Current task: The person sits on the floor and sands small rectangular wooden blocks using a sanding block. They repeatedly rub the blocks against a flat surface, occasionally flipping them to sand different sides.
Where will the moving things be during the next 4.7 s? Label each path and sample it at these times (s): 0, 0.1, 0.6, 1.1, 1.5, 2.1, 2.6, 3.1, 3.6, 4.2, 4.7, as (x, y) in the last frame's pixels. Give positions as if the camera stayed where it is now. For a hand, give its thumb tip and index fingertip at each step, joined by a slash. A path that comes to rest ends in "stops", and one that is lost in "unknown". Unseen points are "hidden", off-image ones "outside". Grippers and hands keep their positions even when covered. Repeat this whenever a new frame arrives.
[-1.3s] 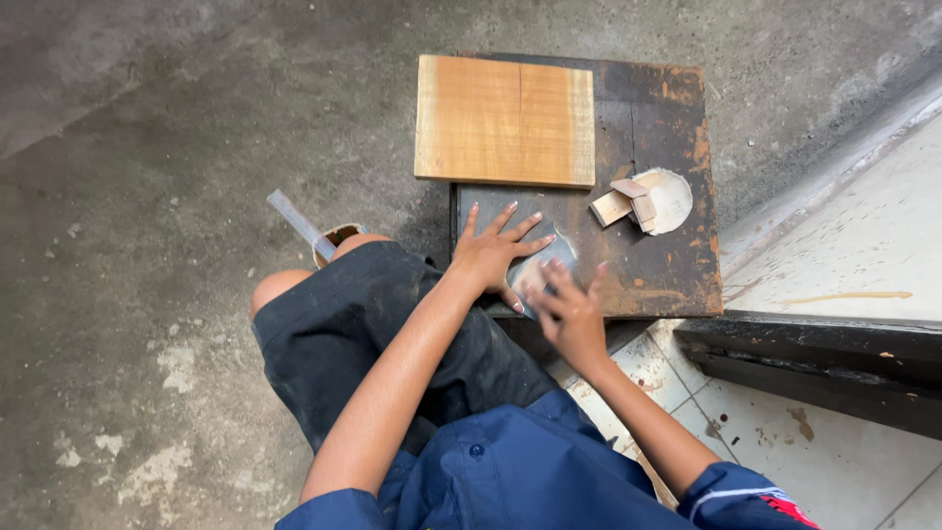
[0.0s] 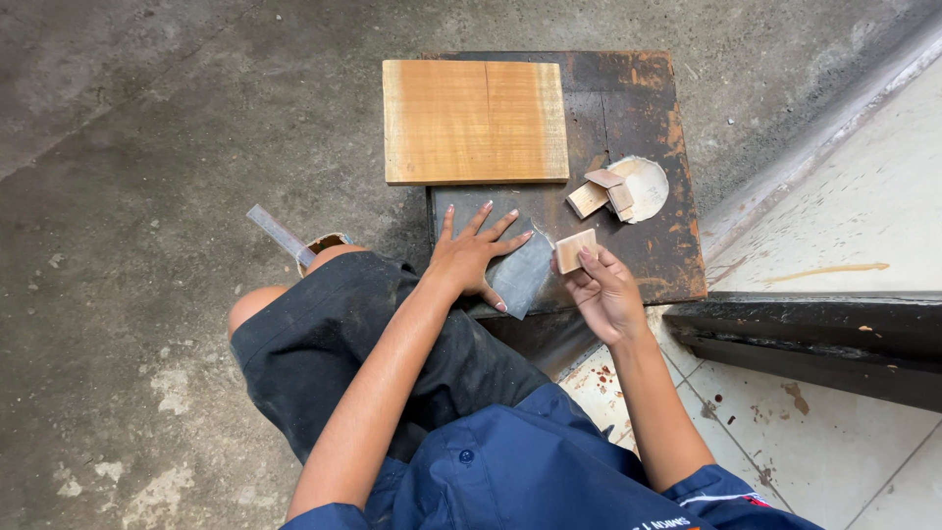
small square wooden block: (575, 250) (573, 254) (595, 238) (553, 236) (549, 256) (525, 277) (532, 268) (531, 257) (524, 281) (521, 276) (525, 266)
left hand: (503, 316)/(526, 238) (502, 316)/(526, 237) (503, 316)/(525, 237) (540, 273)/(541, 215) (536, 286)/(539, 233) (507, 311)/(524, 240) stops
right hand: (584, 251)/(578, 243) (584, 251)/(580, 248) (597, 252)/(598, 249) (570, 246)/(553, 246) (544, 257)/(545, 252) (529, 277)/(530, 271) (529, 273)/(545, 275) (530, 252)/(535, 277) (521, 276)/(531, 293) (516, 274)/(528, 293) (522, 264)/(529, 279)

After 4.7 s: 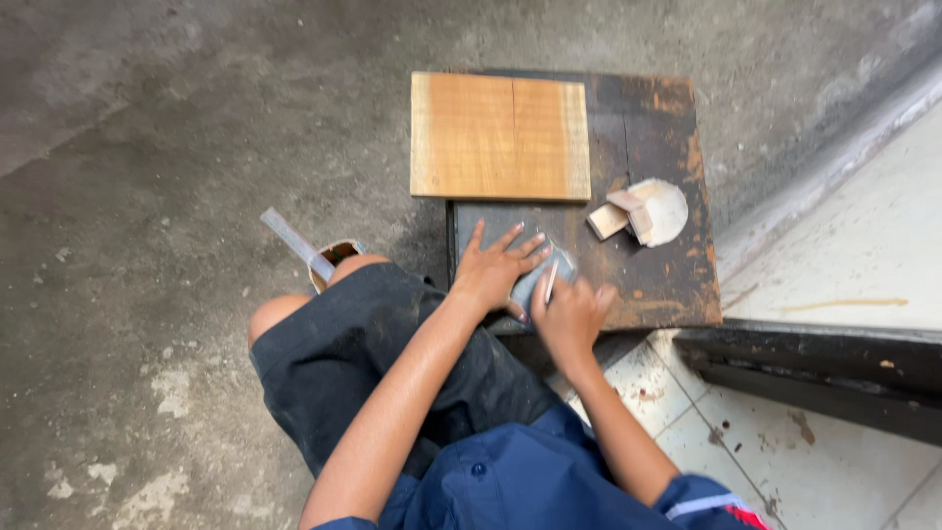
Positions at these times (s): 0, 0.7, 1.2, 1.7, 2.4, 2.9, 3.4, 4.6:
small square wooden block: (551, 281) (545, 292) (552, 283) (571, 256) (647, 173) stops
narrow rectangular wooden block: (642, 222) (642, 222) (642, 222) (642, 222) (648, 218) (654, 214) (656, 159) (663, 167)
grey sandpaper piece: (537, 280) (537, 280) (537, 280) (537, 280) (537, 280) (537, 280) (537, 280) (536, 307)
left hand: (521, 321)/(546, 256) (521, 316)/(547, 252) (523, 320)/(547, 253) (526, 318)/(548, 247) (529, 325)/(547, 250) (528, 324)/(546, 250) (527, 325)/(545, 250) (448, 182)/(432, 188)
right hand: (544, 278)/(550, 293) (533, 287)/(543, 309) (545, 278)/(551, 293) (565, 251)/(569, 269) (585, 226)/(620, 181) (644, 233)/(652, 190) (666, 153)/(668, 130) (527, 307)/(530, 271)

